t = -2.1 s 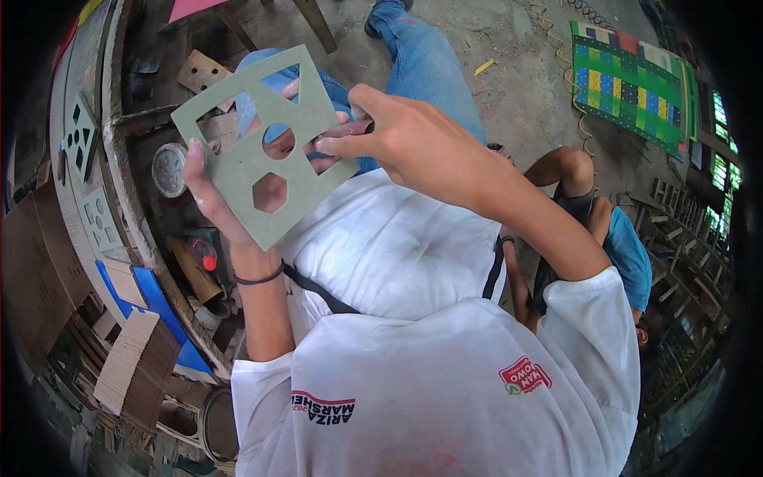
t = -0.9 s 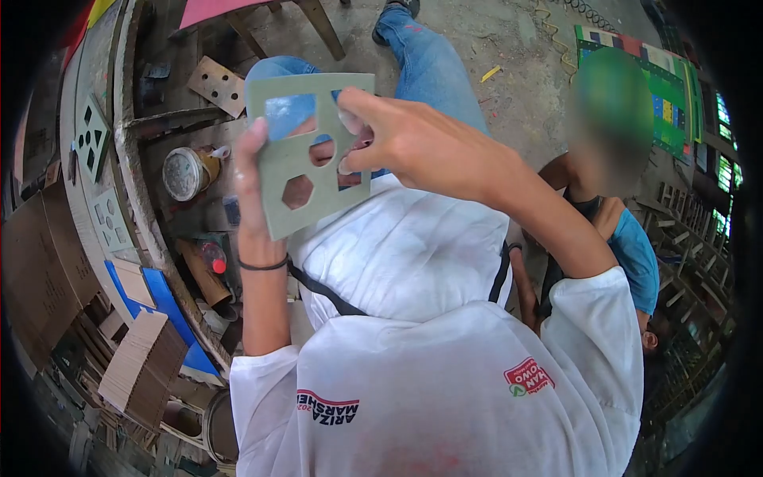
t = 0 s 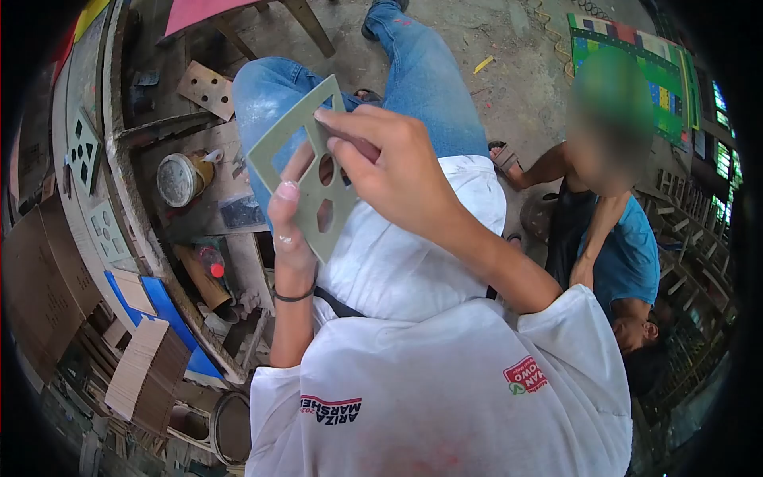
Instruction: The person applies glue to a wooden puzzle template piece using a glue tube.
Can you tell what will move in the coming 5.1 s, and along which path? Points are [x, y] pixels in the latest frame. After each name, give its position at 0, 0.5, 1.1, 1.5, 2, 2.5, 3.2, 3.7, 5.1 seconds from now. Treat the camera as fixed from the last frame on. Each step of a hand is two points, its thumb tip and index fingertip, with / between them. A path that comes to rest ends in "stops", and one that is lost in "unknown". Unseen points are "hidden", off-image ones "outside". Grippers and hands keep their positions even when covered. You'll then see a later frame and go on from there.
grey-green square template with shape cutouts: [312, 167] [284, 178] [269, 204] [284, 206] [274, 220] [298, 156] [246, 125] [231, 134] [283, 159]
small dark reddish-brown glue tube: [359, 145] [360, 171] [335, 126] [333, 141] [358, 120] [382, 102] [345, 194] [327, 213] [268, 185]
left hand: [284, 176]/[321, 132] [221, 186]/[290, 129] [181, 203]/[257, 155] [175, 180]/[278, 155] [211, 181]/[323, 192] [175, 145]/[200, 127] [153, 197]/[227, 90] [168, 208]/[209, 101] [191, 130]/[294, 110]
right hand: [346, 145]/[323, 119] [335, 160]/[305, 134] [353, 156]/[306, 138] [348, 157]/[326, 146] [382, 83]/[361, 66] [362, 135]/[339, 99] [318, 192]/[285, 173] [315, 218]/[277, 191] [306, 221]/[266, 237]

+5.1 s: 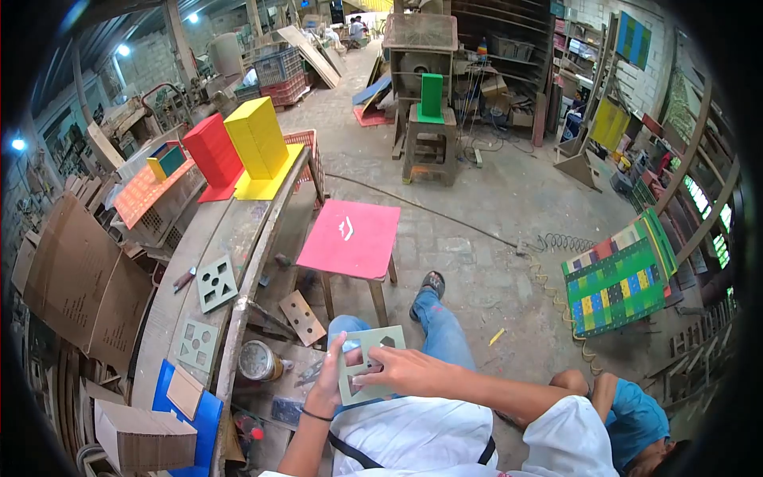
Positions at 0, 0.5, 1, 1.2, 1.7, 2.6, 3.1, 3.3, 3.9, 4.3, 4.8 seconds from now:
grey-green square template with shape cutouts: [371, 365] [330, 305] [337, 287] [334, 287] [327, 289] [371, 290] [382, 319] [382, 318] [379, 320] [380, 317] [370, 314]
small dark reddish-brown glue tube: [372, 365] [393, 351] [392, 334] [377, 346] [368, 360] [371, 306] [374, 299] [375, 292] [367, 292] [362, 279] [364, 282]
left hand: [337, 333]/[380, 346] [267, 308]/[331, 281] [257, 324]/[329, 255] [265, 332]/[320, 257] [276, 338]/[311, 265] [310, 283]/[361, 267] [331, 276]/[377, 282] [337, 274]/[381, 283] [331, 277]/[376, 282] [327, 278]/[370, 278] [321, 277]/[367, 278]
right hand: [382, 384]/[362, 385] [389, 356]/[363, 342] [381, 342]/[358, 315] [368, 347]/[344, 319] [357, 354]/[332, 330] [380, 325]/[354, 303] [391, 319]/[362, 306] [395, 317]/[364, 301] [388, 317]/[357, 302] [380, 297]/[353, 289] [384, 305]/[358, 291]

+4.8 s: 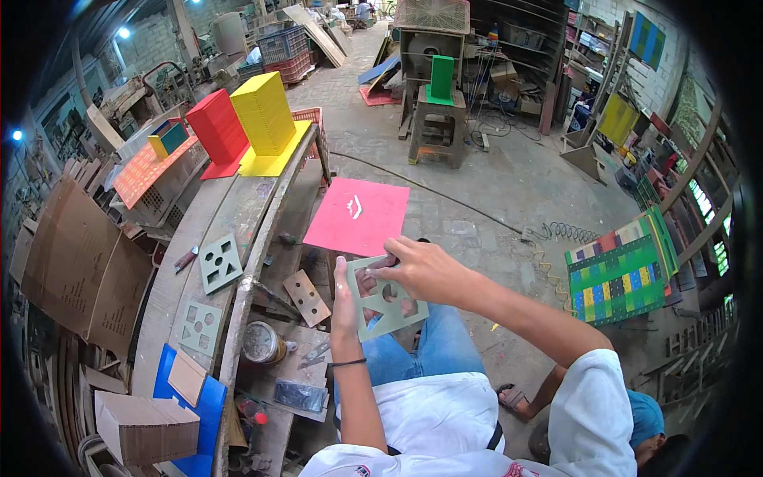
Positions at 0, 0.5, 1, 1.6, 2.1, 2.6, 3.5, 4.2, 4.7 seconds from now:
grey-green square template with shape cutouts: [386, 296] [383, 295] [373, 286] [369, 281] [368, 273] [383, 274] [405, 288] [392, 317] [371, 316]
small dark reddish-brown glue tube: [381, 262] [380, 261] [389, 249] [382, 278] [395, 308] [445, 275] hidden [440, 353] [408, 283]
left hand: [336, 257]/[382, 258] [333, 258]/[378, 256] [321, 258]/[370, 255] [319, 261]/[359, 253] [323, 272]/[366, 257] [320, 263]/[357, 257] [355, 270]/[359, 272] [348, 298]/[354, 296] [343, 316]/[344, 316]
right hand: [401, 288]/[375, 272] [404, 298]/[365, 273] [402, 279]/[370, 255] [396, 295]/[369, 282] [383, 311]/[360, 295] [428, 278]/[437, 249] [441, 311]/[446, 284] [437, 332]/[438, 308] [413, 318]/[405, 303]

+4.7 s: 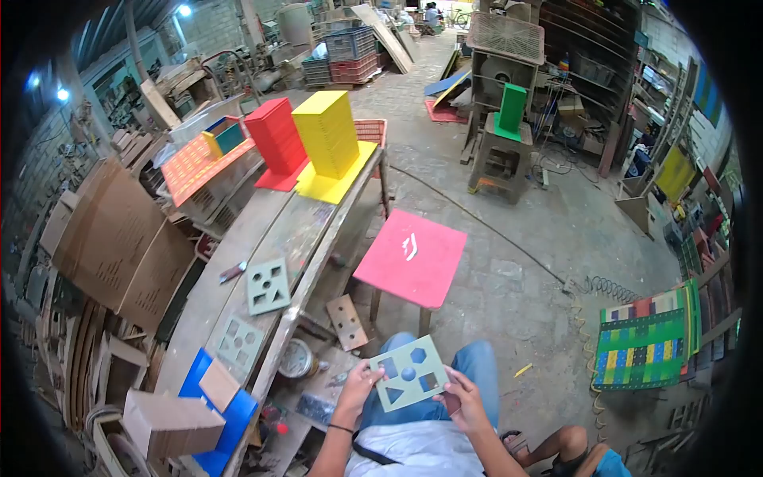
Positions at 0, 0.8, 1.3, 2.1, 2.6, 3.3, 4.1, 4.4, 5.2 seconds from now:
grey-green square template with shape cutouts: [408, 373] [357, 248] [304, 254] [281, 269] [278, 269] [280, 270] [278, 271] [279, 274] [222, 272]
small dark reddish-brown glue tube: [450, 360] [419, 234] [426, 244] hidden hidden hidden hidden hidden [528, 346]
left hand: [382, 368]/[383, 367] [314, 252]/[319, 248] [265, 266]/[274, 265] [262, 265]/[258, 266] [259, 267]/[251, 265] [259, 268]/[254, 264] [257, 264]/[253, 266] [259, 265]/[254, 270] [203, 271]/[205, 270]
right hand: [446, 385]/[442, 367] [413, 244]/[410, 233] [412, 254]/[415, 242] [609, 391]/[615, 375] [606, 382]/[610, 367] [564, 397]/[572, 381] [546, 373]/[554, 363] [552, 380]/[553, 367] [520, 351]/[521, 348]

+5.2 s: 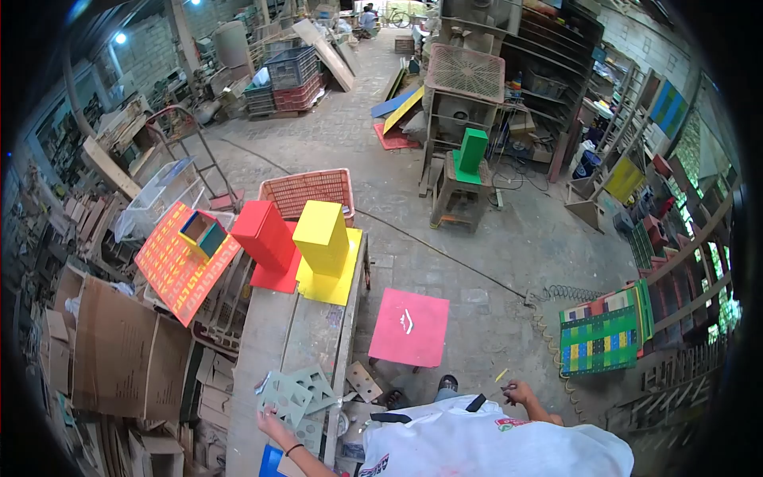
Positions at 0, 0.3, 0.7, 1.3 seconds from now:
grey-green square template with shape cutouts: [284, 401] [285, 426] [314, 463] [303, 442]
small dark reddish-brown glue tube: [508, 388] [468, 362] [358, 384] [350, 398]
left hand: [269, 406]/[267, 402] [265, 439]/[262, 437] outside/[296, 476] [307, 462]/[304, 460]
right hand: [503, 393]/[503, 388] [467, 364]/[468, 364] [362, 392]/[358, 384] [356, 403]/[351, 395]

